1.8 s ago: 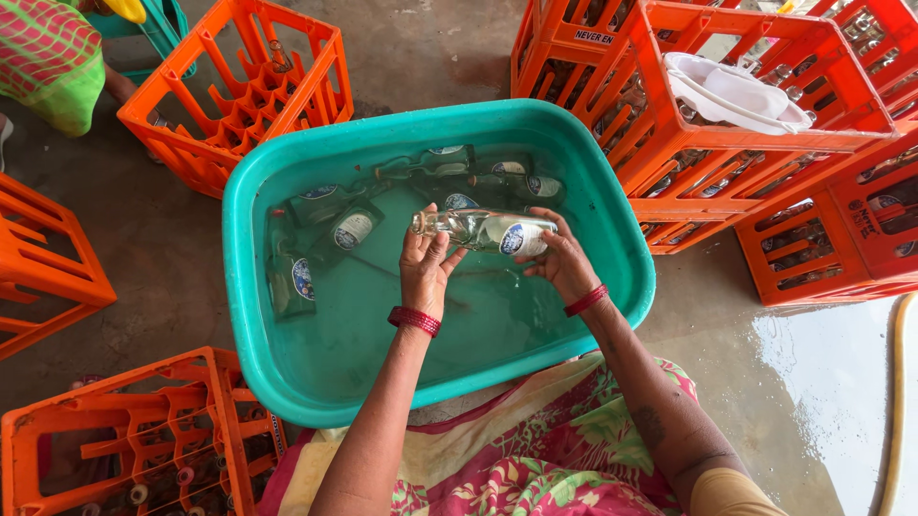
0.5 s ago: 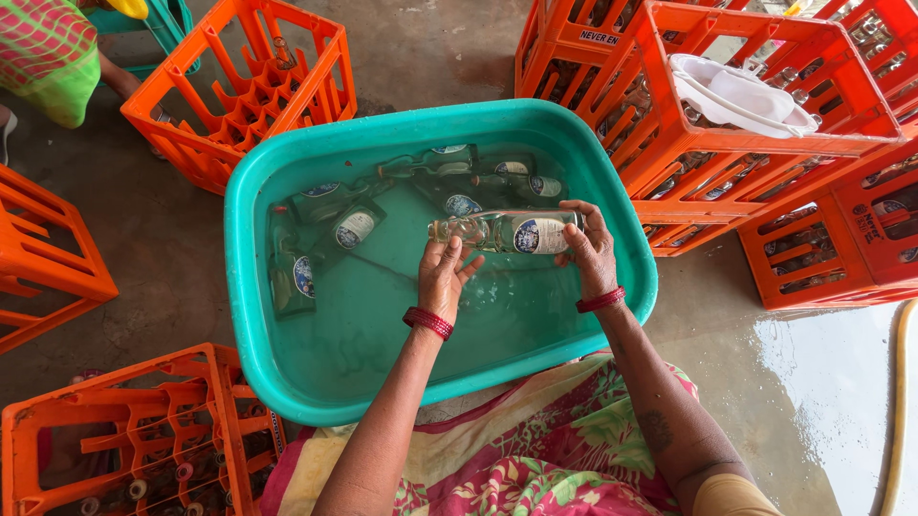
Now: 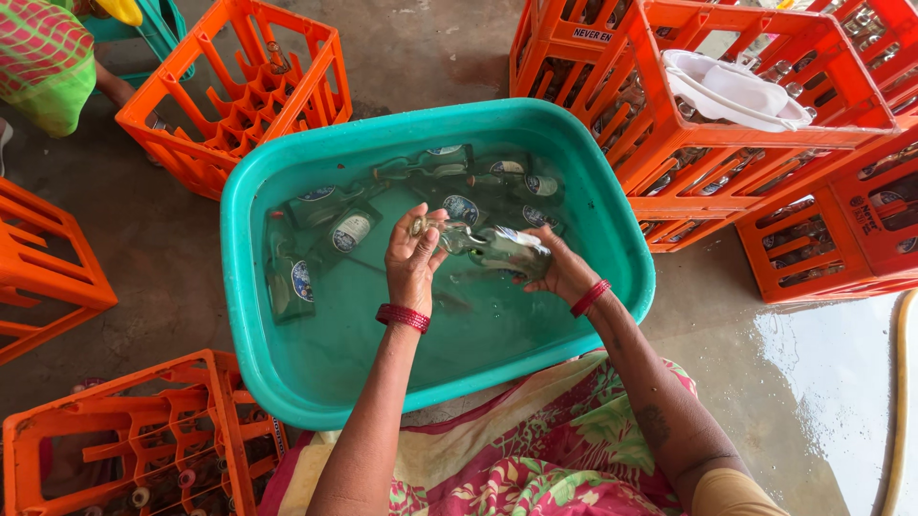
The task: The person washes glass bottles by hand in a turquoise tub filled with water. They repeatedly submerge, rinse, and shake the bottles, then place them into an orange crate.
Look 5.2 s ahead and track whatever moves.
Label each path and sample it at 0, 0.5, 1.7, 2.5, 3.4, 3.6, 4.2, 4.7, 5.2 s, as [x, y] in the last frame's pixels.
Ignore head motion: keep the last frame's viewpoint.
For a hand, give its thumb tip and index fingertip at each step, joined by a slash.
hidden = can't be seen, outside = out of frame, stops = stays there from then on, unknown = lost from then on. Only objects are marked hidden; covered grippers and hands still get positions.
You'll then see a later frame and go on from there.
clear glass bottle with blue and white label: [485, 244] [490, 236] [502, 237] [459, 262] [467, 268] [467, 268] stops
left hand: [434, 228]/[425, 206] [428, 236]/[420, 216] [439, 240]/[418, 220] [419, 259]/[398, 243] [435, 272]/[413, 246] [436, 272]/[412, 247] [436, 272]/[412, 245] [437, 272]/[414, 247] [437, 272]/[418, 252]
right hand: [546, 231]/[520, 238] [550, 224]/[539, 220] [562, 223]/[553, 216] [496, 282]/[503, 247] [508, 295]/[513, 258] [508, 296]/[513, 261] [509, 300]/[514, 267] [510, 299]/[515, 268] [507, 298]/[511, 262]

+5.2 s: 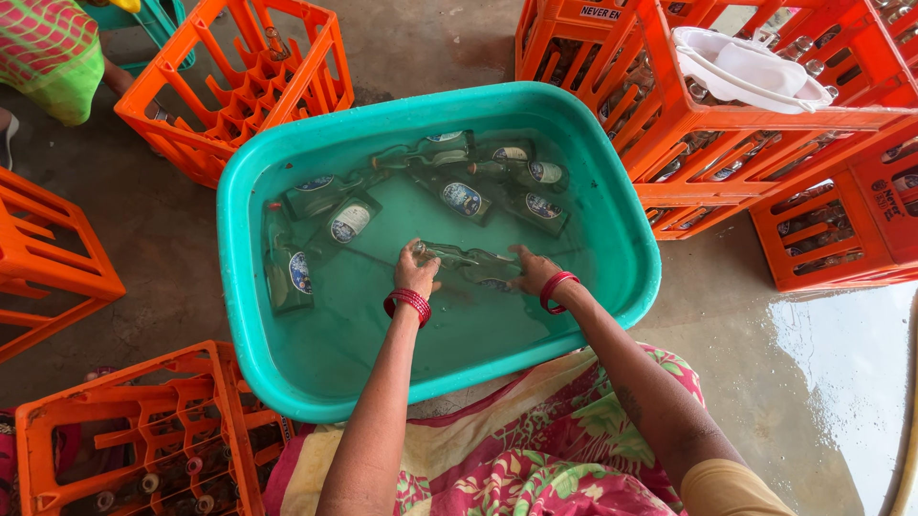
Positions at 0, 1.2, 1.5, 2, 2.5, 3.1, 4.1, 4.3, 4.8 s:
clear glass bottle with blue and white label: [468, 262] [447, 205] [446, 210] [450, 212] [462, 214] [486, 211] [505, 212] [507, 212] [493, 232]
left hand: [438, 260]/[418, 240] [399, 204]/[392, 179] [399, 204]/[392, 180] [413, 206]/[400, 173] [405, 206]/[407, 187] [434, 219]/[438, 203] [452, 227]/[430, 191] [454, 227]/[433, 191] [470, 232]/[460, 190]
right hand: [510, 285]/[513, 248] [512, 219]/[502, 212] [516, 221]/[493, 219] [515, 219]/[485, 228] [523, 221]/[517, 202] [554, 208]/[543, 195] [579, 202]/[562, 188] [581, 201]/[564, 186] [545, 208]/[519, 244]

